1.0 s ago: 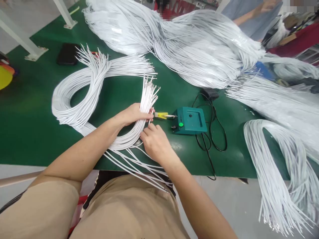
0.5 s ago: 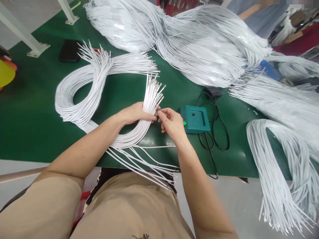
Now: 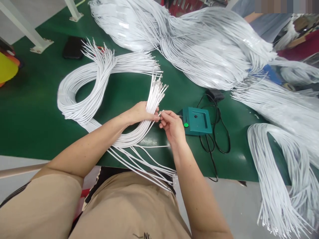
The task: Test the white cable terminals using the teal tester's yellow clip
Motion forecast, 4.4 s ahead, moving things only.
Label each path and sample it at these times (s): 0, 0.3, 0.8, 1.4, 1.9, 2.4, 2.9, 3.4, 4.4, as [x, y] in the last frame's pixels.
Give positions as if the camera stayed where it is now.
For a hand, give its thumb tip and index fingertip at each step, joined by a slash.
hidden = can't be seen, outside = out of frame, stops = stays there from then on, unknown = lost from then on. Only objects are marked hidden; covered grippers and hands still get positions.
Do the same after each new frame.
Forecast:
single white cable: [159, 116] [160, 115] [161, 116] [160, 117] [155, 123] [153, 123] [151, 123] [147, 142] hidden
left hand: [160, 119]/[158, 111] [161, 119]/[159, 111] [162, 119]/[162, 109] [162, 120]/[165, 111] [160, 119]/[161, 110] [158, 119]/[159, 111] stops
right hand: [162, 112]/[163, 115] [164, 109]/[163, 111] [164, 111]/[163, 111] [163, 113]/[161, 116] [172, 115]/[170, 116] [174, 114]/[171, 114] [172, 114]/[172, 109] [150, 137]/[151, 143] [165, 101]/[162, 108]

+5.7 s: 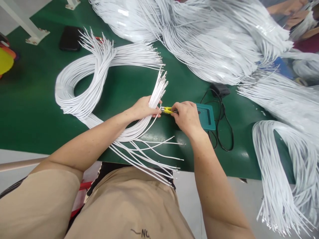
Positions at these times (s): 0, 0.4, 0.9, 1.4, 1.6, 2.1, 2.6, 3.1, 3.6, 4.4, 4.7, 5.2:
single white cable: [156, 119] [155, 120] [153, 119] [144, 140] hidden hidden hidden hidden hidden hidden hidden hidden
single white cable: hidden hidden hidden hidden [160, 105] [162, 107] [162, 110] [162, 109] [160, 111] [153, 123] stops
left hand: [162, 113]/[161, 104] [160, 115]/[160, 106] [160, 113]/[160, 104] [161, 111]/[160, 103] [162, 112]/[160, 105] [163, 113]/[160, 106] [162, 113]/[160, 105] [164, 113]/[165, 99] [164, 113]/[166, 102] [159, 115]/[161, 105] [159, 115]/[161, 106] [159, 113]/[159, 103]
right hand: [174, 111]/[172, 112] [174, 109]/[173, 109] [167, 115]/[165, 111] [147, 137]/[149, 143] [163, 104]/[163, 108] [165, 100]/[165, 104] [165, 94]/[163, 103] [167, 101]/[164, 104] [165, 105]/[164, 110] [175, 111]/[172, 112] [175, 110]/[173, 110] [169, 112]/[168, 108]

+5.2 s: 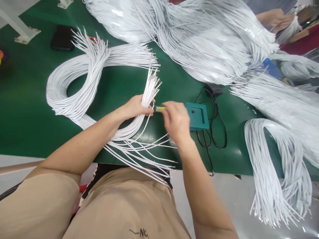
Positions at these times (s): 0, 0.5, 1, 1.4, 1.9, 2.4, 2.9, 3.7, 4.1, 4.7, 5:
single white cable: [148, 121] [139, 141] hidden hidden hidden hidden hidden hidden hidden hidden hidden
single white cable: hidden hidden [157, 102] [155, 106] [156, 109] [156, 108] [155, 110] [150, 123] [149, 124] [148, 121] [152, 120]
left hand: [154, 113]/[154, 103] [157, 108]/[156, 102] [157, 111]/[154, 104] [158, 109]/[153, 105] [159, 110]/[156, 103] [159, 110]/[156, 103] [158, 110]/[161, 98] [156, 113]/[157, 104] [154, 115]/[156, 106] [155, 113]/[155, 103] [156, 111]/[156, 106]
right hand: [164, 111]/[163, 107] [142, 136]/[144, 142] [173, 86]/[168, 92] [159, 97]/[159, 100] [161, 95]/[157, 99] [163, 99]/[160, 102] [162, 101]/[160, 104] [170, 111]/[167, 111] [170, 109]/[168, 109] [153, 121]/[151, 122] [142, 139]/[141, 141]

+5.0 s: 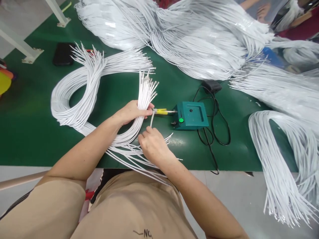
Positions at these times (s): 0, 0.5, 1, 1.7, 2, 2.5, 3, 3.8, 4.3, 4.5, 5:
single white cable: hidden [151, 107] [152, 108] [153, 113] [153, 113] [152, 113] [153, 116] [148, 125] [148, 126] [148, 125] [151, 116]
left hand: [153, 114]/[153, 108] [154, 115]/[152, 108] [154, 111]/[151, 108] [154, 113]/[151, 108] [154, 113]/[151, 107] [154, 114]/[152, 107] [155, 115]/[156, 104] [153, 116]/[154, 106] [153, 118]/[154, 108] [153, 117]/[153, 107] [153, 114]/[155, 101]
right hand: [142, 141]/[141, 144] [151, 103]/[155, 107] [155, 101]/[154, 103] [156, 98]/[156, 106] [159, 102]/[157, 104] [157, 106]/[157, 105] [157, 107]/[156, 112] [167, 110]/[165, 111] [172, 107]/[172, 103] [176, 106]/[179, 97] [159, 106]/[154, 102]

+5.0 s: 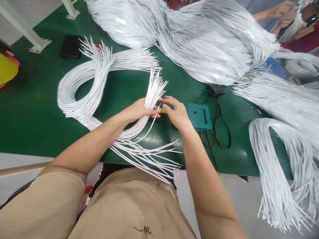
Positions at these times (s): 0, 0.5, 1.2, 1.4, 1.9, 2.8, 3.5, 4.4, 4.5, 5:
single white cable: [156, 115] [157, 114] [152, 122] [152, 123] [152, 124] [143, 142] hidden hidden hidden hidden
single white cable: hidden hidden hidden hidden hidden hidden [159, 107] [160, 109] [160, 109] [157, 114]
left hand: [159, 113]/[162, 100] [159, 113]/[163, 101] [158, 114]/[160, 104] [158, 115]/[159, 104] [158, 117]/[158, 109] [159, 110]/[159, 105] [160, 112]/[156, 108] [160, 113]/[157, 106] [160, 113]/[157, 105] [161, 113]/[163, 104]
right hand: [165, 105]/[160, 101] [163, 107]/[161, 107] [167, 109]/[165, 109] [170, 112]/[168, 112] [173, 111]/[170, 112] [144, 141]/[145, 145] [163, 99]/[162, 102] [164, 102]/[161, 103] [164, 102]/[161, 103] [164, 108]/[162, 111]

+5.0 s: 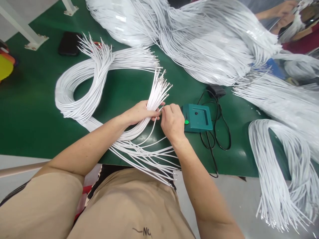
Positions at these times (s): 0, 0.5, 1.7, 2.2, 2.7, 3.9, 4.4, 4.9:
single white cable: [158, 115] [153, 125] [146, 139] hidden hidden hidden hidden hidden
single white cable: hidden hidden hidden [162, 104] [160, 108] [158, 117] [156, 125] [155, 125]
left hand: [162, 114]/[164, 105] [158, 117]/[160, 107] [162, 111]/[161, 105] [163, 111]/[161, 105] [163, 110]/[157, 105] [163, 112]/[165, 103] [161, 115]/[160, 107] [158, 116]/[159, 109]
right hand: [165, 109]/[162, 112] [172, 113]/[170, 113] [146, 140]/[147, 144] [166, 98]/[168, 102] [164, 102]/[164, 105] [166, 106]/[163, 110] [172, 113]/[170, 112] [171, 112]/[170, 111]

